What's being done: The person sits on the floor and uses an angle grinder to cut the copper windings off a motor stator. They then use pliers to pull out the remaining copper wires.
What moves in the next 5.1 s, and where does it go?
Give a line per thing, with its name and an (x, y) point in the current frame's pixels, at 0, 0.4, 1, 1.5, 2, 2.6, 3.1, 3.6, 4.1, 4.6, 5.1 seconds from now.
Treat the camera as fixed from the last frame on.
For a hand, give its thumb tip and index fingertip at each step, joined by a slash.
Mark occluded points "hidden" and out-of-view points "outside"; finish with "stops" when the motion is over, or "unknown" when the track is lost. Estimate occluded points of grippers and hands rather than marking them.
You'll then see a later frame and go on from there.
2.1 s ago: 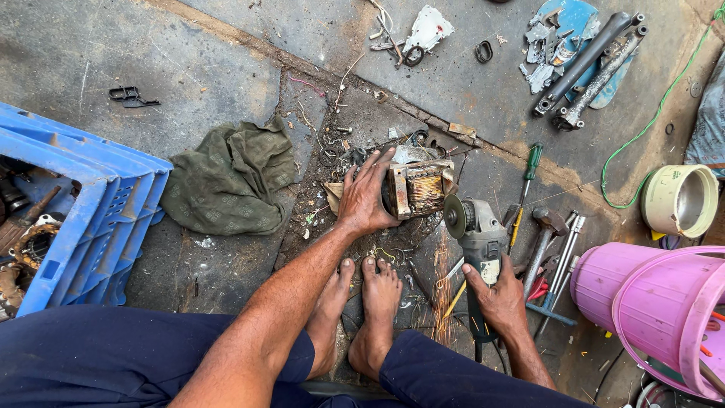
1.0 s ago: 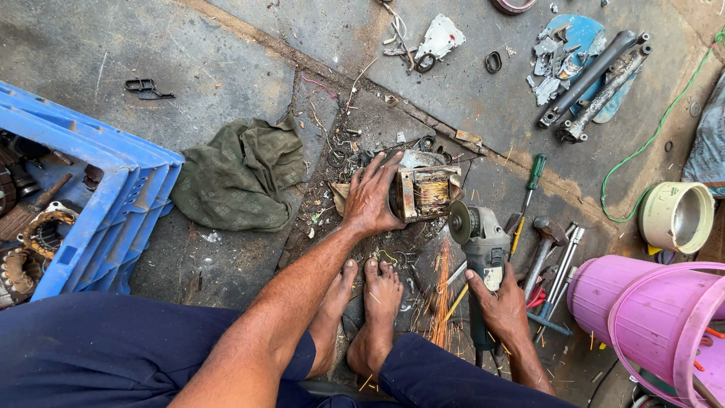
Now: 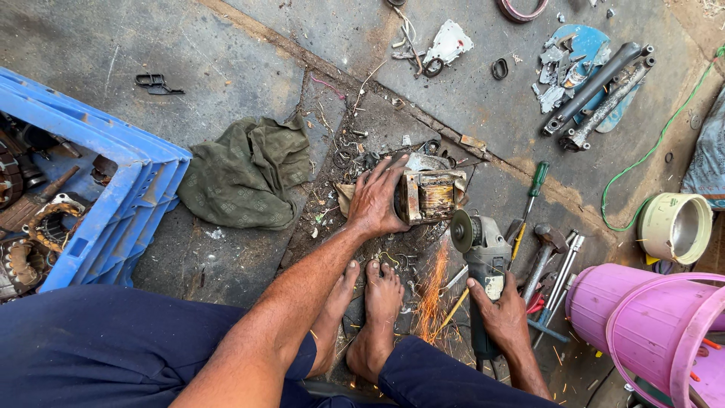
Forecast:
right hand: (471, 282)/(494, 274) (471, 282)/(493, 276) (473, 279)/(495, 272) (476, 277)/(499, 271) (476, 277)/(498, 270) (478, 277)/(503, 271) (478, 277)/(503, 271) (478, 276)/(504, 267) (481, 276)/(509, 267) (479, 277)/(502, 271) (481, 276)/(507, 267)

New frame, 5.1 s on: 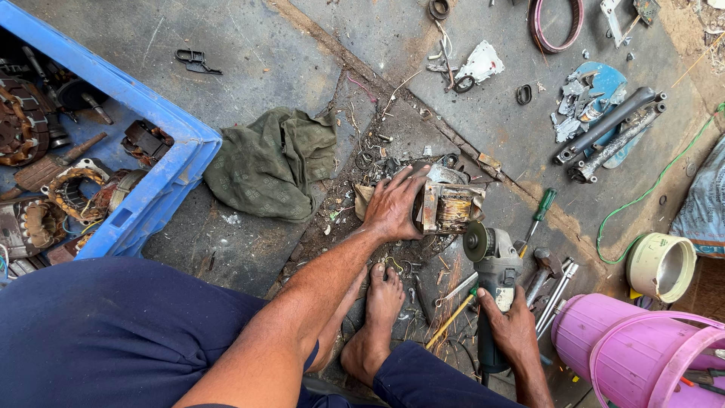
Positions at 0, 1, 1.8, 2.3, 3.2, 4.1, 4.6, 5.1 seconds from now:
angle grinder: (497, 280) (569, 305) (508, 298) (505, 301) (495, 303) (491, 296) (494, 292) (497, 293)
left hand: (420, 240)/(427, 176) (373, 223)/(373, 154) (399, 230)/(409, 166) (373, 200)/(389, 196) (404, 241)/(407, 175) (424, 244)/(433, 179) (423, 241)/(433, 183) (423, 241)/(435, 185)
right hand: (482, 293)/(506, 287) (558, 309)/(558, 302) (492, 306)/(502, 297) (489, 311)/(503, 301) (480, 314)/(494, 303) (476, 308)/(506, 297) (479, 302)/(502, 292) (480, 303)/(499, 295)

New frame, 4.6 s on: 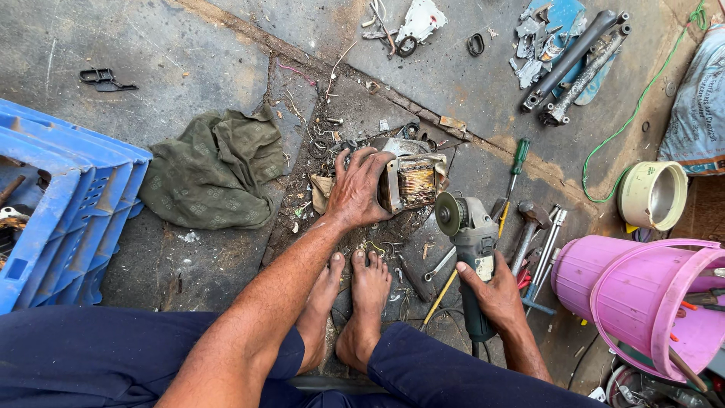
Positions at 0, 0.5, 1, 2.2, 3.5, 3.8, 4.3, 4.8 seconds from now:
left hand: (393, 216)/(390, 155) (393, 216)/(393, 157) (394, 215)/(393, 157) (396, 214)/(394, 157) (397, 215)/(393, 150) (395, 212)/(378, 134) (395, 213)/(373, 131) (398, 213)/(371, 131)

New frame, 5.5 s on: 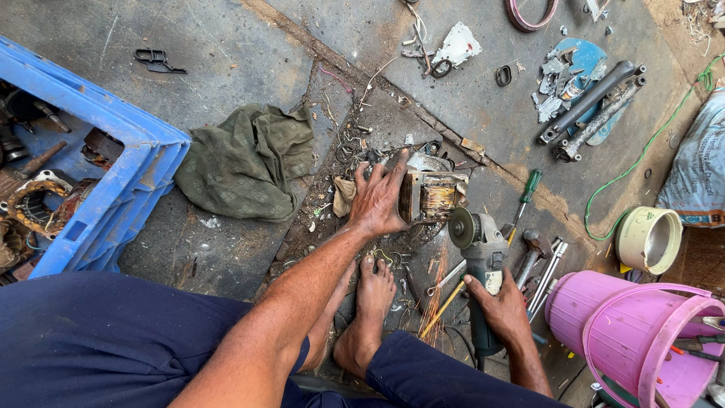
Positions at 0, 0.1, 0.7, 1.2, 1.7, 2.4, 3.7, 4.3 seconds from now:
angle grinder: (485, 269) (485, 269) (483, 269) (485, 269) (483, 271) (510, 294) (490, 294) (482, 297)
motor stator with copper windings: (434, 196) (434, 196) (432, 197) (433, 196) (432, 195) (437, 194) (453, 203) (453, 203)
left hand: (415, 226)/(400, 145) (414, 226)/(401, 145) (410, 225)/(401, 146) (411, 226)/(402, 148) (411, 224)/(402, 149) (409, 225)/(398, 138) (418, 238)/(373, 185) (430, 231)/(370, 198)
right hand: (469, 281)/(490, 273) (469, 281)/(490, 274) (468, 281)/(492, 273) (468, 282)/(497, 271) (466, 284)/(490, 273) (510, 303)/(502, 292) (515, 305)/(478, 293) (499, 310)/(468, 295)

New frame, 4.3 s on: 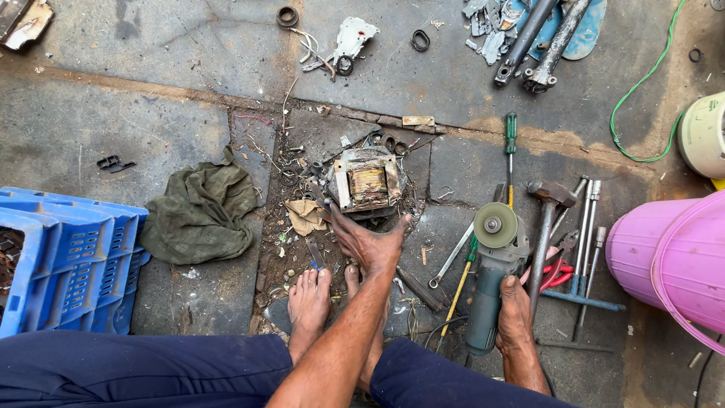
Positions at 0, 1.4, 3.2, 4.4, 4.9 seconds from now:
angle grinder: (495, 272) (538, 320) hidden hidden hidden
left hand: (406, 219)/(328, 207) (333, 237)/(321, 221) (268, 153)/(250, 135) (113, 183)/(120, 152) (115, 170)/(127, 148)
right hand: (510, 280)/(487, 274) (534, 328)/(530, 312) (512, 139)/(511, 135) unknown

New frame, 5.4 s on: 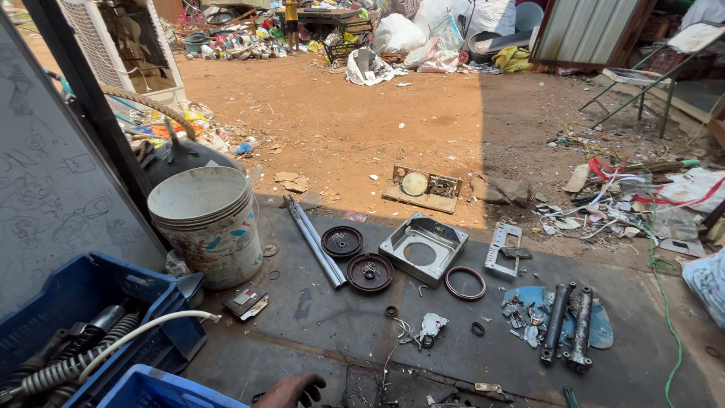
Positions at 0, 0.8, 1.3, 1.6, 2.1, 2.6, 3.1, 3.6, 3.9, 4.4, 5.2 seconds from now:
left hand: (321, 405)/(324, 382) outside/(350, 402) outside/(349, 403) outside/(368, 403) outside/(440, 392) outside/(438, 385) outside/(437, 384) outside/(435, 389) outside/(431, 384) outside/(431, 388) outside/(442, 389)
right hand: (581, 380)/(569, 386) outside outside outside outside outside outside outside outside outside outside

